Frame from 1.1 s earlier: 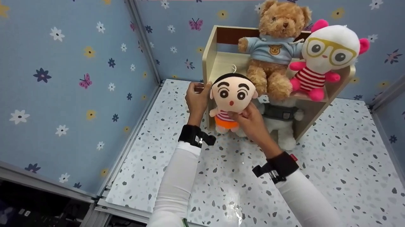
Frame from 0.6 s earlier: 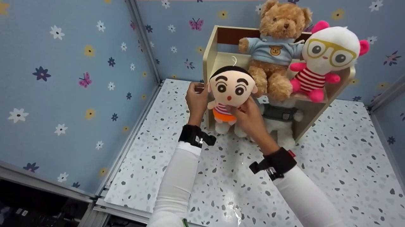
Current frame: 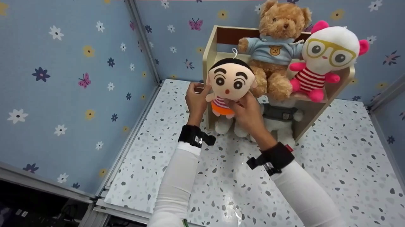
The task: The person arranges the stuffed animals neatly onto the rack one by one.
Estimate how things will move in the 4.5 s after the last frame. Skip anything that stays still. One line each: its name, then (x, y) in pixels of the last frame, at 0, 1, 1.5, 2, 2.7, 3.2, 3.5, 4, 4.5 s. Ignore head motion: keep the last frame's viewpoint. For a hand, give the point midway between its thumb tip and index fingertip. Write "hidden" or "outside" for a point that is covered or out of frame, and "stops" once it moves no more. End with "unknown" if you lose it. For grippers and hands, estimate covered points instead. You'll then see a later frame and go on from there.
cartoon boy plush doll with orange shorts: (228, 88) (232, 72) (232, 66) (229, 62) (230, 56) stops
right hand: (224, 90) (227, 73) (229, 68) (228, 66) (231, 68) (231, 72) (225, 77) (225, 74) (223, 70)

